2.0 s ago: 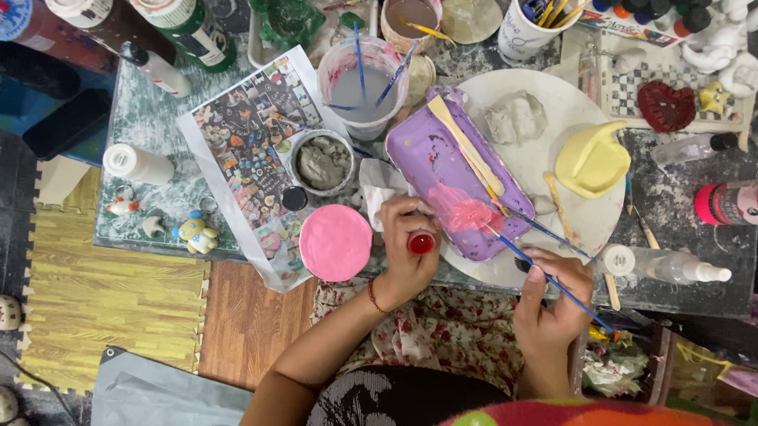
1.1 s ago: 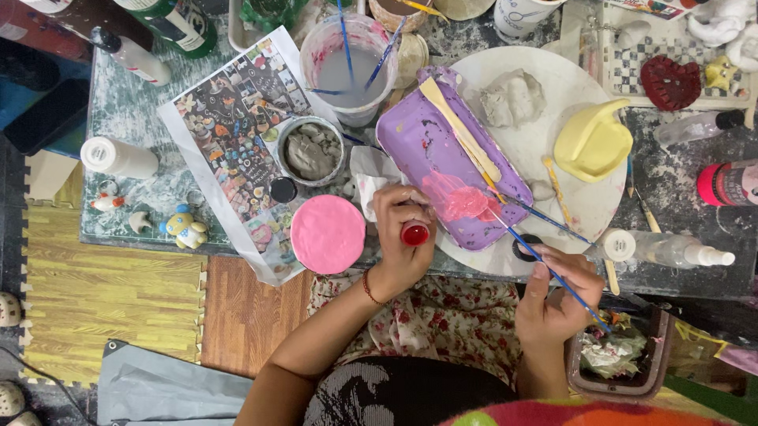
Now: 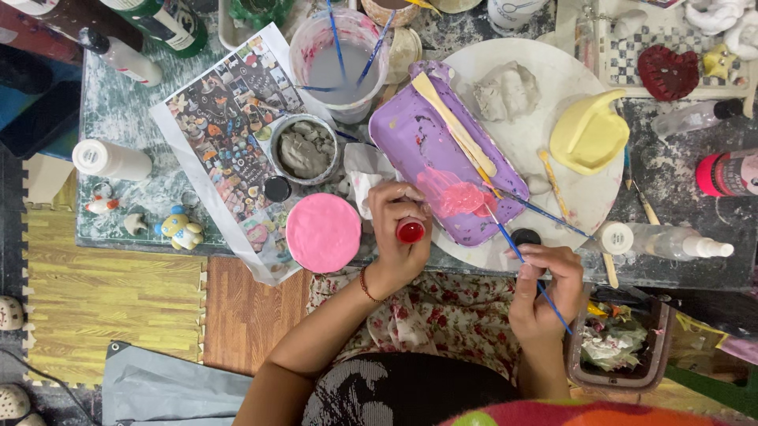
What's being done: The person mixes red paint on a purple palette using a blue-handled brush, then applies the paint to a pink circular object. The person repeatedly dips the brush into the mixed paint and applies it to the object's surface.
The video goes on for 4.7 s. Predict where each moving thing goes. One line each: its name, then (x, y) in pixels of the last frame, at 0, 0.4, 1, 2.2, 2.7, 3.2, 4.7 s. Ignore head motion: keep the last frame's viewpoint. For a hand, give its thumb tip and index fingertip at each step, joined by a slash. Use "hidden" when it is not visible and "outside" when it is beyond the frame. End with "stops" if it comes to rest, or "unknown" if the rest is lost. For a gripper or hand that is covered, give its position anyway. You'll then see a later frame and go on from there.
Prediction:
thin bright blue paintbrush: (527, 267) (523, 268) (519, 265) (519, 267) (517, 266) (517, 268) (504, 282)
right hand: (524, 259)/(534, 256) (517, 262)/(528, 258) (513, 261)/(522, 257) (517, 263)/(523, 255) (514, 268)/(517, 255) (514, 269)/(519, 254) (497, 270)/(508, 268)

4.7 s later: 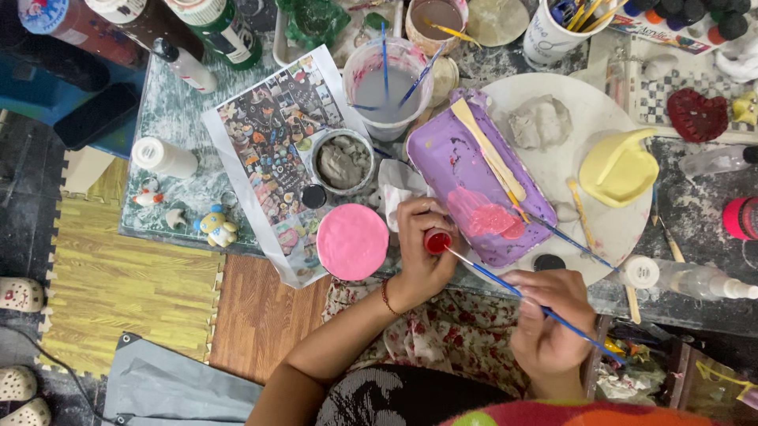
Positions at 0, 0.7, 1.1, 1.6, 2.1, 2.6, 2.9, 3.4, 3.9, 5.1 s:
thin bright blue paintbrush: (533, 304) (505, 295) (511, 287) (524, 288) (511, 294) (517, 279) (521, 277) (585, 313) (547, 292) (555, 288)
right hand: (526, 292)/(538, 290) (493, 282)/(505, 277) (497, 275)/(506, 273) (517, 283)/(528, 274) (496, 281)/(507, 277) (507, 274)/(520, 266) (518, 275)/(528, 266) (579, 304)/(598, 303) (540, 276)/(556, 280) (547, 274)/(562, 276)

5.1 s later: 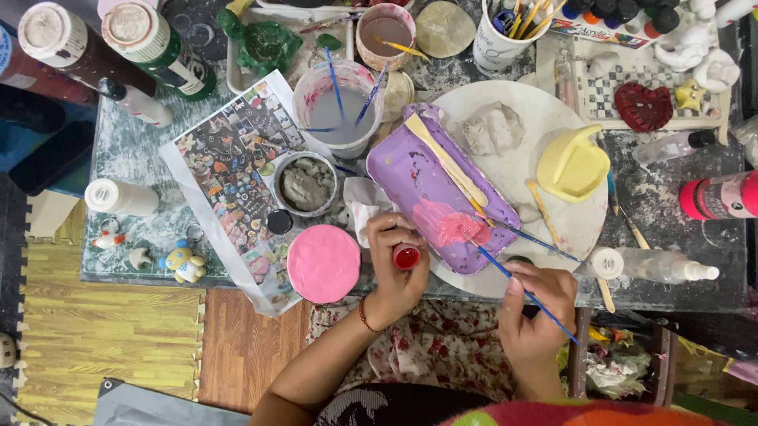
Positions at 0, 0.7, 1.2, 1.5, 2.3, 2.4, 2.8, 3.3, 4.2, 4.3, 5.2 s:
thin bright blue paintbrush: (521, 290) (519, 288) (517, 285) (516, 284) (518, 281) (524, 278) (464, 124) (389, 94) (542, 284) (541, 291) (533, 294)
small open jar of red paint: (406, 257) (405, 255) (405, 254) (405, 255) (402, 251) (400, 250) (397, 246) (387, 242) (380, 253) stops
left hand: (422, 244)/(411, 239) (420, 242)/(410, 238) (420, 242)/(412, 238) (421, 243)/(411, 239) (418, 243)/(409, 237) (415, 243)/(406, 237) (415, 240)/(405, 237) (407, 234)/(396, 232) (399, 241)/(393, 241) stops
right hand: (514, 277)/(526, 278) (509, 276)/(519, 273) (504, 271)/(516, 269) (506, 271)/(517, 269) (508, 271)/(518, 272) (512, 265)/(522, 265) (446, 132)/(461, 126) (398, 93)/(407, 81) (532, 276)/(546, 277) (527, 278)/(540, 276) (519, 284)/(533, 284)

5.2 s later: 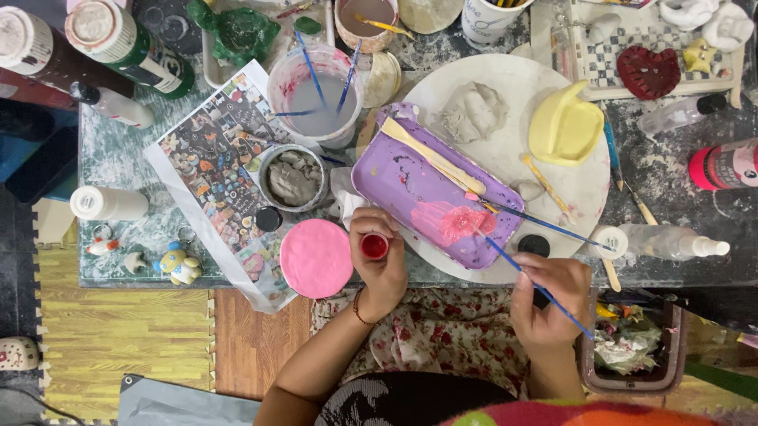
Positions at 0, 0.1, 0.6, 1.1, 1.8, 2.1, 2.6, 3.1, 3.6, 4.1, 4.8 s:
thin bright blue paintbrush: (533, 282) (527, 289) (537, 286) (533, 283) (485, 291) (487, 295) (464, 277) (399, 193) (385, 190) (389, 205) (388, 207)
dark blue paintbrush with long metal ferrule: (540, 221) (540, 221) (540, 221) (540, 221) (540, 221) (540, 221) (540, 221) (529, 224) (561, 258) (532, 269) (525, 278)
small open jar of red paint: (374, 246) (374, 246) (375, 246) (383, 265) (433, 338) (432, 332) (417, 324) (348, 226) (346, 228) (348, 241) (349, 244)
left hand: (396, 232)/(387, 233) (396, 233)/(387, 233) (397, 233)/(388, 233) (410, 241)/(393, 249) (486, 313)/(450, 315) (488, 309)/(449, 311) (463, 288)/(439, 302) (394, 201)/(370, 214) (388, 198)/(364, 215) (381, 205)/(362, 225) (385, 209)/(365, 228)
right hand: (518, 271)/(533, 271) (517, 270)/(531, 271) (522, 271)/(535, 270) (522, 269)/(533, 267) (477, 290)/(492, 278) (476, 290)/(491, 283) (486, 284)/(520, 266) (543, 241)/(555, 224) (592, 286)/(586, 276) (561, 285)/(545, 273) (548, 291)/(534, 278)

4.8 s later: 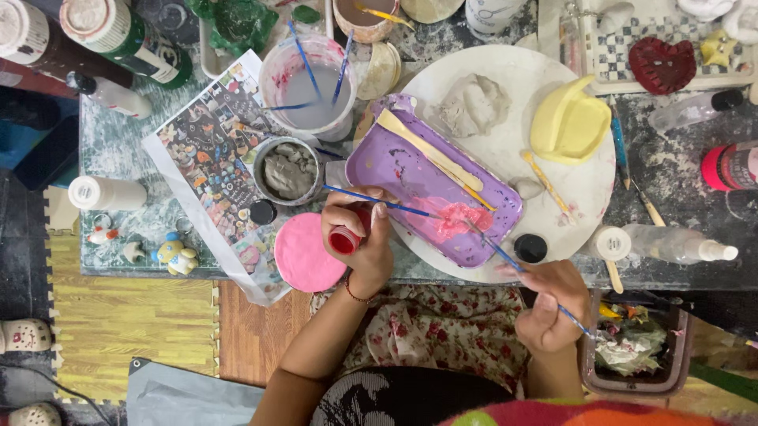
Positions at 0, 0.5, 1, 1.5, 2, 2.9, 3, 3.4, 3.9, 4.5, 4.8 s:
dark blue paintbrush with long metal ferrule: (526, 276) (521, 276) (520, 280) (520, 278) (520, 288) (520, 289) (503, 282) (520, 286) (534, 287) (503, 280) (518, 286)
right hand: (546, 292)/(532, 278) (540, 297)/(533, 281) (537, 301)/(526, 286) (534, 296)/(528, 286) (531, 303)/(525, 292) (521, 302)/(522, 290) (526, 293)/(518, 288) (528, 294)/(521, 285) (553, 296)/(542, 288) (521, 294)/(516, 284) (526, 300)/(521, 286)

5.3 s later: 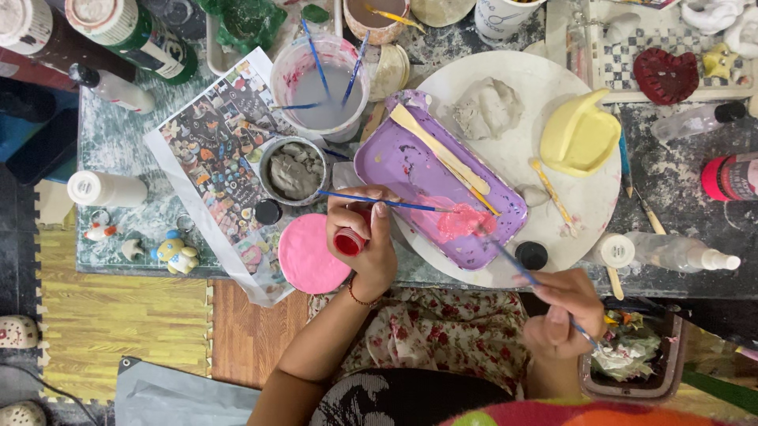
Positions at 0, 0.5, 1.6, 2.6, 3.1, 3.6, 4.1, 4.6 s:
dark blue paintbrush with long metal ferrule: (537, 286) (532, 278) (529, 287) (530, 289) (528, 282) (520, 282) (511, 282) (522, 281)
right hand: (531, 298)/(532, 284) (534, 296)/(539, 285) (530, 297)/(532, 288) (524, 328)/(523, 295) (519, 318)/(527, 291) (538, 315)/(523, 291) (532, 305)/(519, 287) (550, 297)/(537, 285)

